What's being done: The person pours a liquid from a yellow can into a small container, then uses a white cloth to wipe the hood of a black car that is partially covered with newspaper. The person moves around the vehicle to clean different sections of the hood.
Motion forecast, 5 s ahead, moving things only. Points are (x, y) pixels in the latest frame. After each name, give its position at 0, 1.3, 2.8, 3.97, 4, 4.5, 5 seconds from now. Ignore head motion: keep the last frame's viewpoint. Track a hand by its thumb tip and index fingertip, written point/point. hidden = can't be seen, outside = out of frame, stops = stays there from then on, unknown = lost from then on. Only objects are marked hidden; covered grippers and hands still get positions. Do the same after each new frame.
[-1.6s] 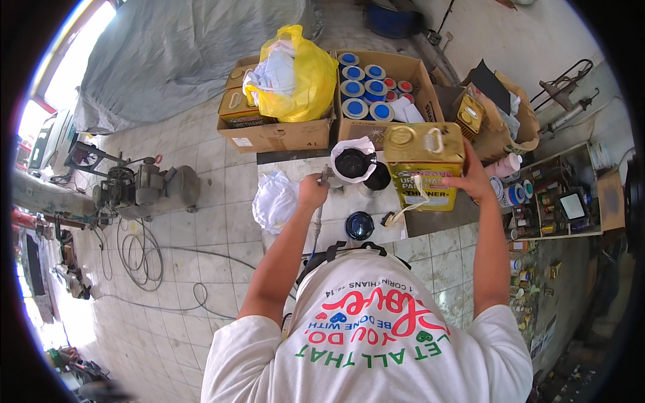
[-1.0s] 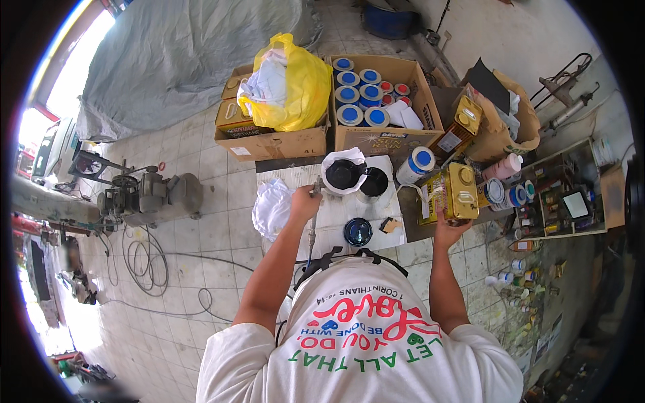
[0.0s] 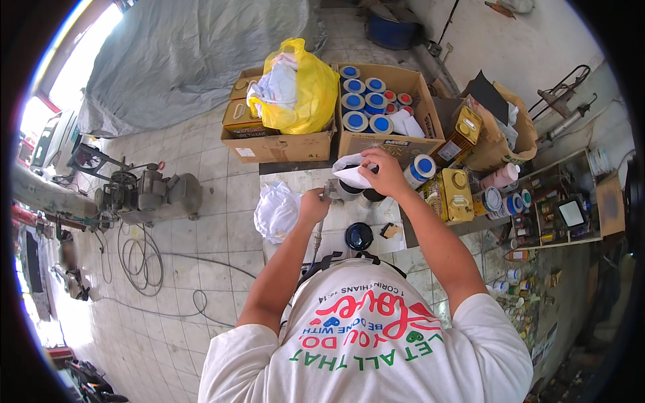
white paint strainer cone: (353, 171) (356, 163) (361, 173) (380, 169) (378, 171) (379, 187) (379, 187)
metal spray gun with cup: (337, 191) (339, 191) (340, 193) (334, 199) (333, 199) (311, 213) (298, 214)
left hand: (329, 199)/(325, 192) (330, 200)/(325, 193) (330, 203)/(325, 195) (323, 211)/(319, 204) (323, 212)/(318, 205) (302, 227)/(296, 219) (289, 229)/(284, 221)
right hand: (361, 171)/(364, 169) (366, 180)/(366, 175) (370, 185)/(370, 181) (382, 178)/(384, 175) (381, 180)/(383, 178) (338, 190)/(334, 180) (323, 190)/(327, 169)

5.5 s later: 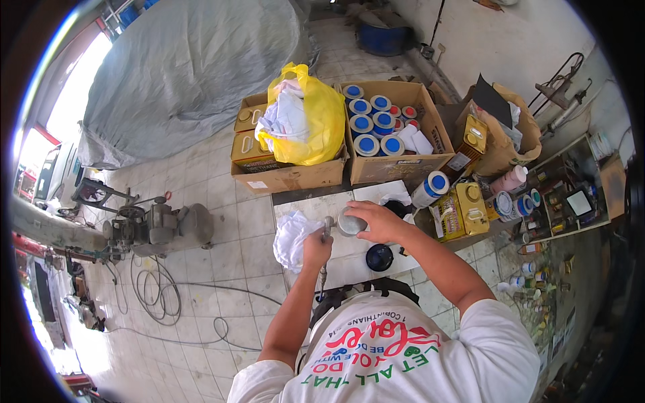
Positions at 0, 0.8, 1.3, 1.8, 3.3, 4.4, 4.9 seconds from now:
metal spray gun with cup: (337, 227) (266, 259) (288, 251) (313, 245) (307, 230) (321, 203) (320, 210)
gray spray gun cup lid: (351, 222) (268, 248) hidden hidden hidden (329, 185) (328, 195)
white rag: (293, 239) (297, 239) (296, 236) (329, 229) (317, 217) (338, 174) (346, 211)
left hand: (331, 238)/(324, 229) (264, 272)/(258, 264) (292, 248)/(292, 243) (322, 251)/(316, 228) (312, 241)/(307, 228) (315, 219)/(305, 206) (319, 230)/(306, 213)
right hand: (358, 238)/(346, 214) (305, 242)/(310, 232) (305, 252)/(292, 226) (338, 244)/(323, 225) (326, 228)/(315, 211) (331, 166)/(324, 169) (361, 190)/(339, 186)

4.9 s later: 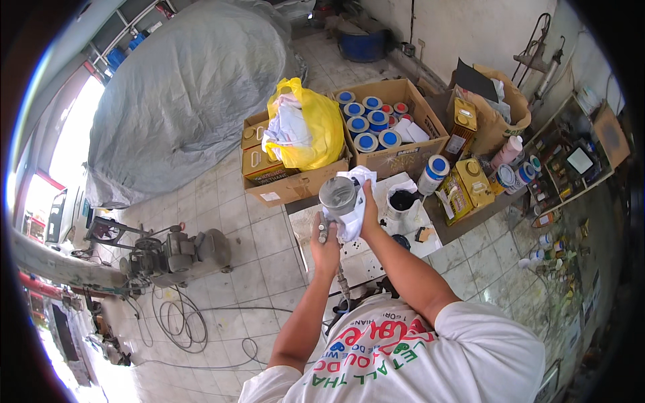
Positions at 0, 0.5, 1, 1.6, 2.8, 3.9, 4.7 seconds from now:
metal spray gun with cup: (333, 207) (340, 221) (339, 223) (338, 231) (334, 221) (366, 209) (360, 211)
gray spray gun cup lid: (338, 191) (342, 209) (339, 211) (338, 218) (339, 214) (370, 206) (353, 208)
white rag: (357, 204) (357, 226) (376, 192) (357, 190) (359, 232) (380, 231) (380, 231)
left hand: (334, 225)/(320, 211) (335, 233)/(319, 222) (332, 236)/(318, 225) (334, 243)/(322, 232) (328, 230)/(322, 220) (359, 217)/(350, 206) (354, 227)/(333, 221)
right hand: (368, 181)/(347, 182) (363, 207)/(340, 208) (368, 190)/(360, 190) (342, 179)/(343, 181) (364, 255)/(368, 253) (413, 263)/(413, 263) (428, 262)/(427, 261)

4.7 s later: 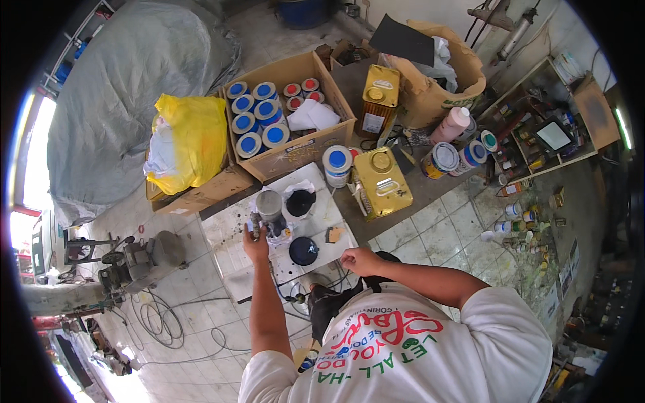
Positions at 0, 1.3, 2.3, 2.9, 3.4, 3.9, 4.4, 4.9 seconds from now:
white rag: hidden hidden (153, 133) (282, 44) (461, 210) (458, 226) (463, 248) (433, 324)
blue and white solvent can: (486, 144) (486, 144) (486, 144) (486, 144) (483, 146) (483, 147) (511, 163) (447, 288)
green can cap: (489, 140) (489, 140) (489, 140) (489, 140) (482, 140) (482, 140) (519, 151) (443, 285)
left hand: (264, 228)/(244, 223) (302, 239)/(298, 231) (154, 142)/(148, 140) (256, 58)/(273, 27) (448, 179)/(455, 184) (442, 214)/(440, 213) (442, 223)/(446, 223) (429, 305)/(422, 299)
right hand: (342, 265)/(342, 261) (404, 150)/(404, 147) (482, 163)/(492, 159) (470, 191)/(478, 183) (471, 171)/(482, 153) (474, 163)/(489, 146) (511, 161)/(519, 138) (450, 301)/(433, 276)

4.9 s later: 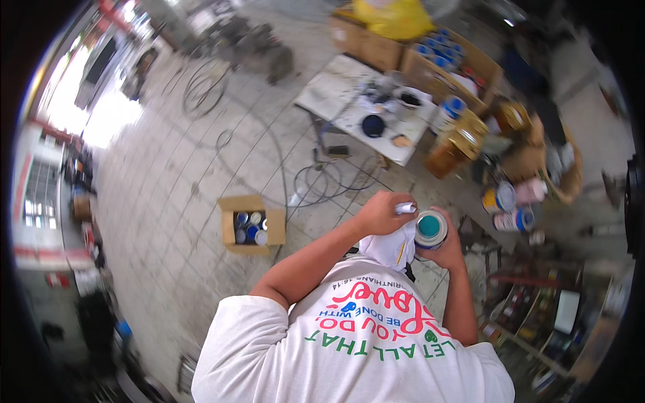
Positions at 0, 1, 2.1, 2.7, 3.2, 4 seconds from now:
white rag: (389, 242) (176, 148) (108, 104) (96, 97) (90, 96) (88, 90)
blue and white solvent can: (429, 230) (184, 129) (111, 104) (98, 97) (92, 98) (85, 106)
green can cap: (429, 226) (178, 127) (100, 105) (98, 118) hidden hidden
left hand: (410, 215)/(409, 208) (184, 128)/(179, 135) (99, 110)/(103, 107) (99, 121)/(101, 121) (97, 100)/(91, 101) (88, 105)/(85, 108)
right hand: (416, 250)/(431, 210) (190, 137)/(182, 124) (114, 109)/(112, 102) (99, 101)/(100, 95) (91, 102)/(93, 95) (90, 84)/(87, 88)

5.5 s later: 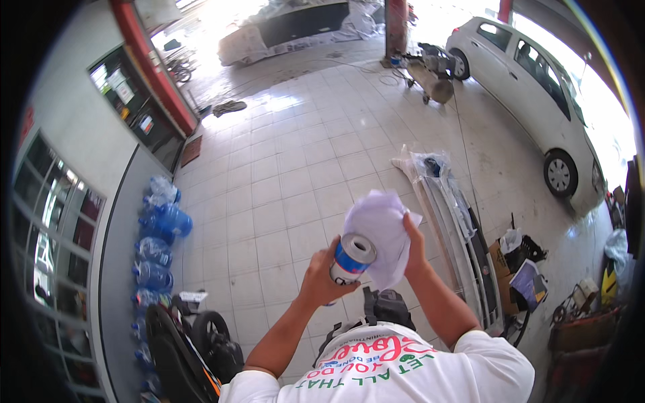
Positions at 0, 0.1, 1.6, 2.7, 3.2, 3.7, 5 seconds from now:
white rag: (382, 232) (373, 211) (306, 49) (295, 36) (292, 29) (302, 25) (297, 20)
blue and white solvent can: (352, 259) (343, 233) (298, 53) (289, 40) (294, 34) (298, 29) (287, 40)
left hand: (358, 290)/(339, 246) (349, 258)/(328, 213) (297, 59)/(296, 48) (290, 42)/(292, 36) (293, 35)/(291, 34) (299, 30)/(297, 29) (290, 40)/(286, 40)
right hand: (405, 226)/(378, 224) (399, 192)/(369, 193) (310, 46)/(305, 49) (294, 36)/(295, 37) (288, 30)/(288, 28) (305, 23)/(302, 24) (294, 21)/(296, 19)

